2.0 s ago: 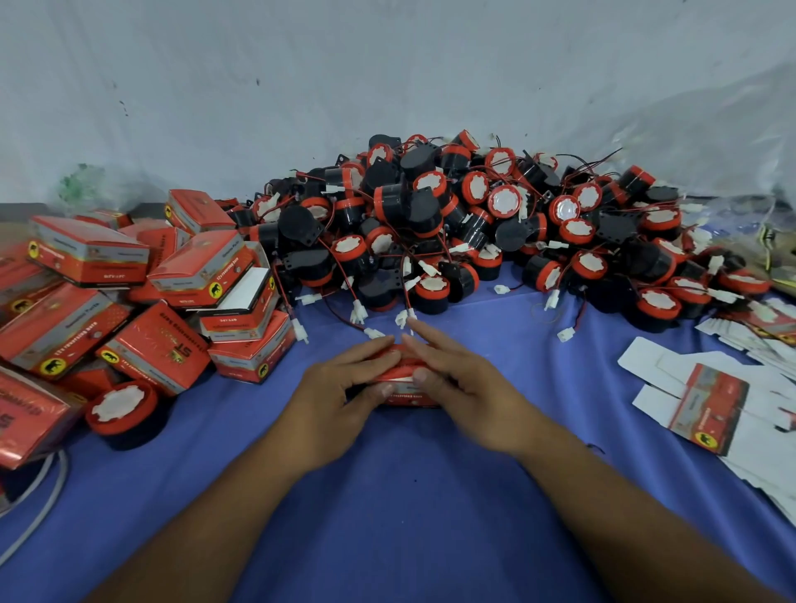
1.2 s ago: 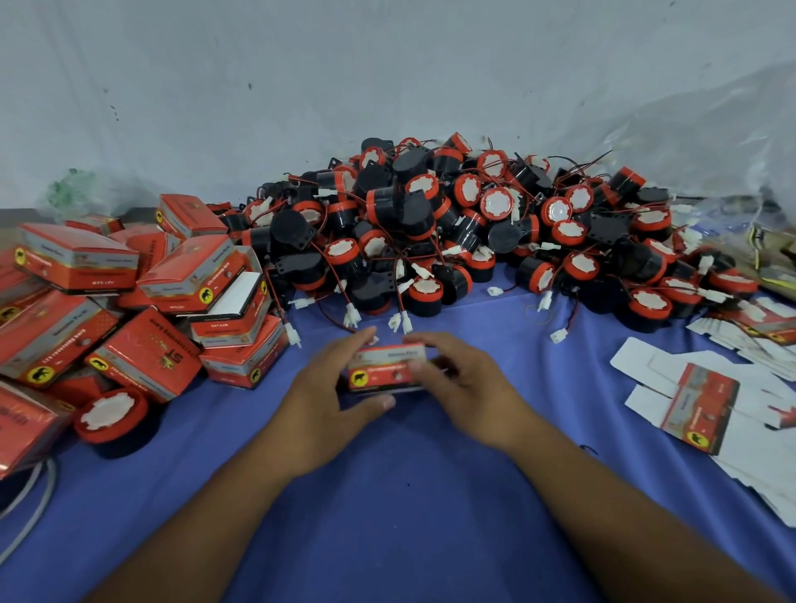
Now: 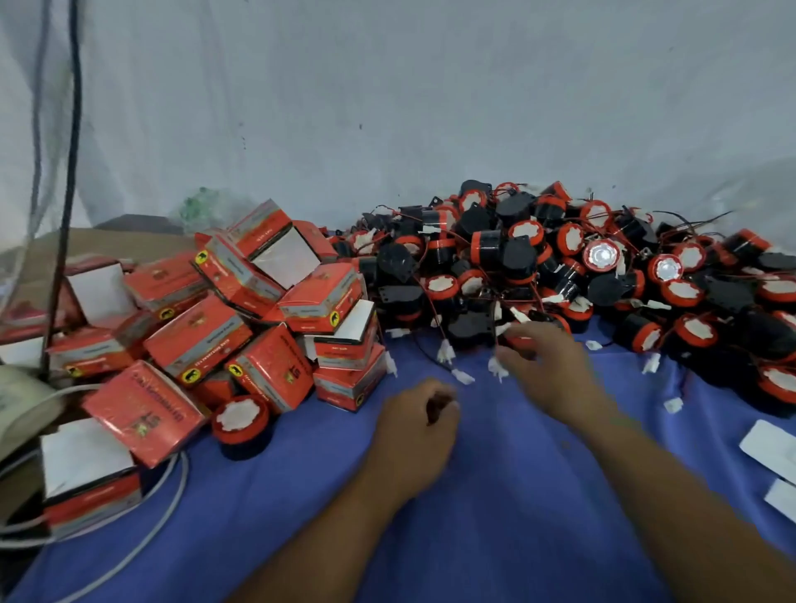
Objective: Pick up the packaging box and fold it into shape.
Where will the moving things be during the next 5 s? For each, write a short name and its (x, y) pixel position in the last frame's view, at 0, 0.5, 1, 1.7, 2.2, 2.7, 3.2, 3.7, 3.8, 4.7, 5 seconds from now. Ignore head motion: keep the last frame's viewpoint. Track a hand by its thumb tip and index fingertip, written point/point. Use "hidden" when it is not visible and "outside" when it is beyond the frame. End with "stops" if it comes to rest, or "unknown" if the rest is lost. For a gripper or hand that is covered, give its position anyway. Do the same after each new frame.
red packaging box: (776, 460) outside (760, 354) (602, 401) (627, 439) (545, 508) (599, 420) (618, 437) (613, 441) (673, 463) (652, 456)
left hand: (452, 401)/(459, 406) (457, 401)/(467, 400) (470, 396)/(476, 381) (537, 412)/(519, 368) (509, 426)/(483, 355) (461, 374)/(467, 383) (545, 459)/(537, 367) (515, 438)/(516, 393) (523, 442)/(530, 402) (557, 435)/(548, 388) (568, 452)/(564, 404)
right hand: (496, 353)/(500, 347) (730, 491)/(784, 463) outside/(775, 346) (509, 425)/(498, 373) (559, 451)/(536, 449) (518, 440)/(515, 400) (539, 417)/(529, 366) (592, 411)/(529, 360) (561, 415)/(520, 364) (617, 385)/(542, 389) (611, 376)/(553, 402)

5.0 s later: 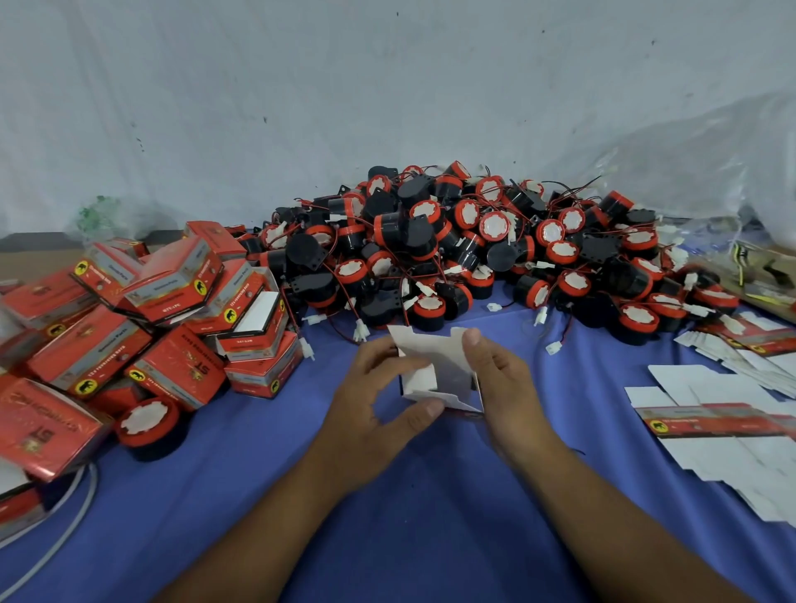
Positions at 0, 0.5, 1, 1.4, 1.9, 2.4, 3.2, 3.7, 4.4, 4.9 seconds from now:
red packaging box: (438, 375) (421, 376) (427, 373) (438, 372) (425, 391) (453, 401) (437, 421) (429, 423) (429, 403) (427, 399)
left hand: (437, 396)/(435, 357) (407, 370)/(424, 348) (400, 363)/(419, 330) (411, 378)/(413, 328) (403, 373)/(415, 340) (483, 426)/(454, 342) (456, 407)/(450, 353) (457, 420)/(442, 377) (453, 408)/(415, 351) (457, 416)/(418, 349)
right hand: (463, 327)/(438, 358) (433, 356)/(419, 340) (446, 352)/(432, 339) (461, 352)/(444, 343) (451, 335)/(429, 348) (454, 349)/(448, 349) (445, 363)/(425, 349) (419, 371)/(415, 363) (415, 367)/(426, 306) (429, 378)/(419, 321)

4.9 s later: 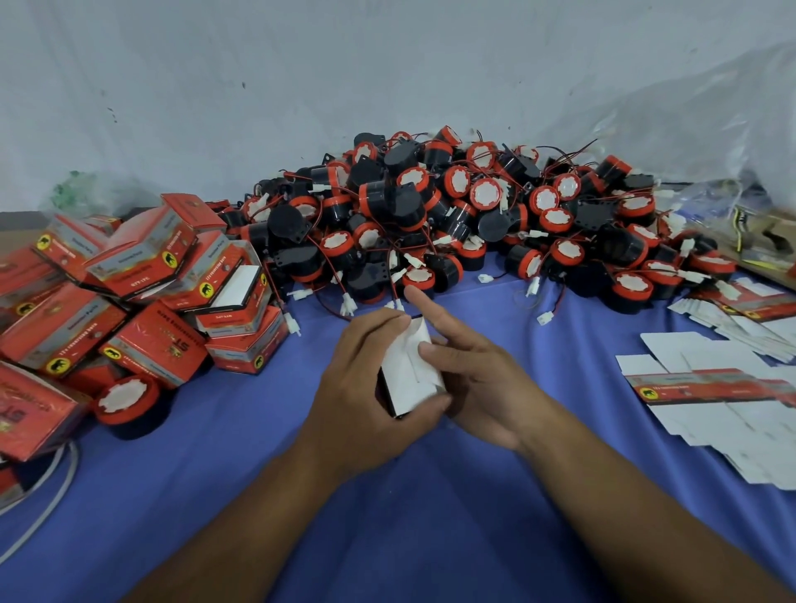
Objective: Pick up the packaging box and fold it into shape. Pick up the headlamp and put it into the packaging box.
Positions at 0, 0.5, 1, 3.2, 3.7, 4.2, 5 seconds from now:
red packaging box: (410, 370) (407, 377) (425, 346) hidden (403, 383) (380, 378) (388, 353)
red and black headlamp: (444, 271) (444, 271) (444, 271) hidden (410, 360) (394, 373) hidden
left hand: (441, 387)/(401, 320) (440, 395)/(406, 329) (441, 400)/(413, 300) unknown
right hand: (412, 349)/(402, 291) (399, 343)/(389, 312) (406, 381)/(401, 280) unknown

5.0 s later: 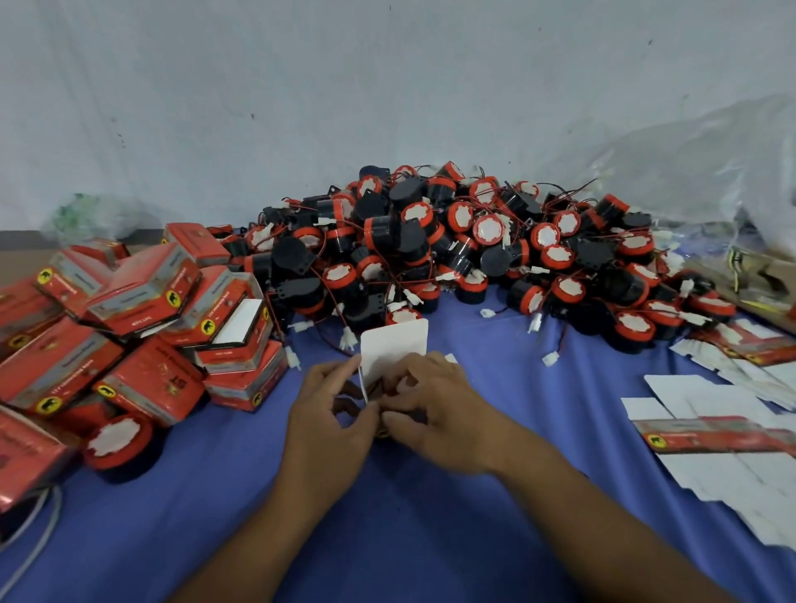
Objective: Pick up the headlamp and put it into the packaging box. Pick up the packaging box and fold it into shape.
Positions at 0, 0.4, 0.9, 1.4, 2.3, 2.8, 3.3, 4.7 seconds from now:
red packaging box: (392, 395) (399, 396) (410, 394) (410, 396) (410, 409) (402, 400) (404, 391) (213, 226)
left hand: (375, 402)/(360, 353) (372, 403)/(362, 358) (395, 396)/(395, 380) (394, 401)/(379, 344) (387, 391)/(395, 369) (389, 419)/(391, 363) (394, 403)/(381, 384) (380, 373)/(388, 366)
right hand: (386, 410)/(374, 413) (389, 414)/(379, 421) (473, 335)/(465, 331) (426, 382)/(438, 339) (412, 395)/(402, 374) (396, 431)/(381, 365) (438, 355)/(418, 358) (615, 323)/(624, 330)

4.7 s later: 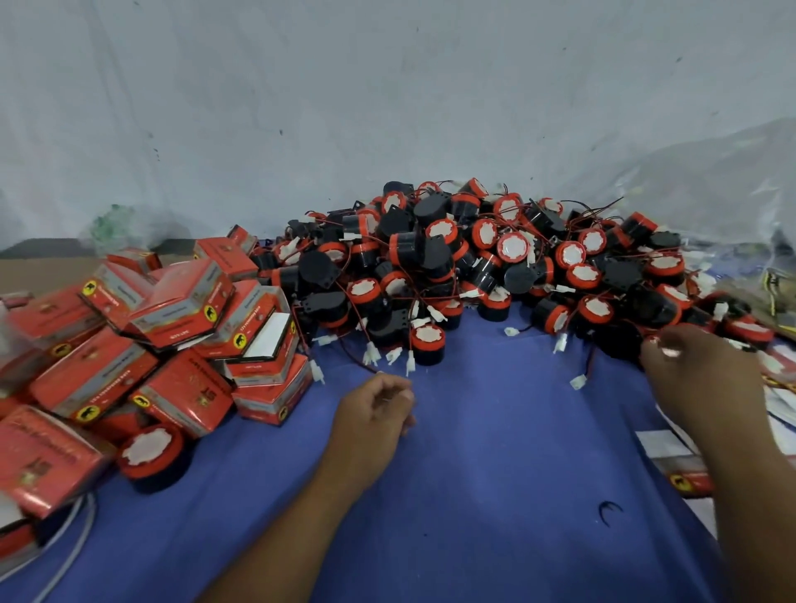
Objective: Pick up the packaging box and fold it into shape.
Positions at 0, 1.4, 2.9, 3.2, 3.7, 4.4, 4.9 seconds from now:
red packaging box: (709, 475) (454, 408) (456, 424) (455, 411) (444, 411) (462, 377) (452, 392)
left hand: (405, 391)/(414, 384) (452, 411)/(438, 349) (433, 372)/(462, 370) (434, 378)/(461, 363) (421, 386)/(427, 365) (463, 409)/(426, 348) (467, 419)/(430, 349)
right hand: (647, 348)/(656, 355) (438, 464)/(433, 364) (479, 400)/(444, 370) (475, 387)/(450, 364) (462, 373)/(431, 357) (465, 368)/(449, 344) (452, 382)/(442, 347)

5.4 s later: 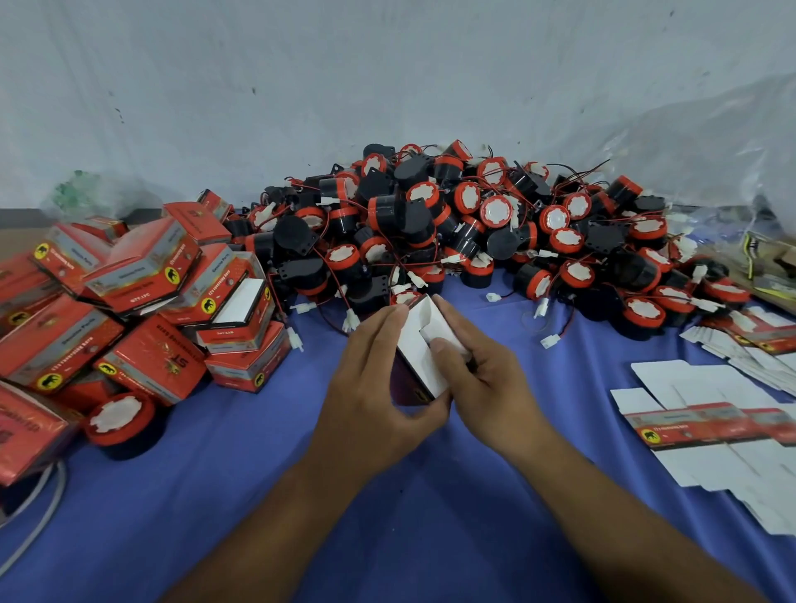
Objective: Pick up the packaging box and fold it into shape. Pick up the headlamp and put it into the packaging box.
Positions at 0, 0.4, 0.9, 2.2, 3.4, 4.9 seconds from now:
red packaging box: (425, 349) (423, 350) (425, 352) (423, 358) (420, 376) (424, 382)
red and black headlamp: (575, 276) (575, 276) (575, 276) (540, 321) (462, 342) (432, 383)
left hand: (443, 378)/(397, 309) (444, 378)/(396, 311) (431, 400)/(412, 322) (410, 389)/(385, 359) (422, 405)/(420, 354) (404, 370)/(428, 365)
right hand: (436, 339)/(432, 296) (437, 342)/(423, 306) (421, 390)/(423, 304) (463, 353)/(479, 375) (429, 362)/(457, 321) (422, 348)/(425, 350)

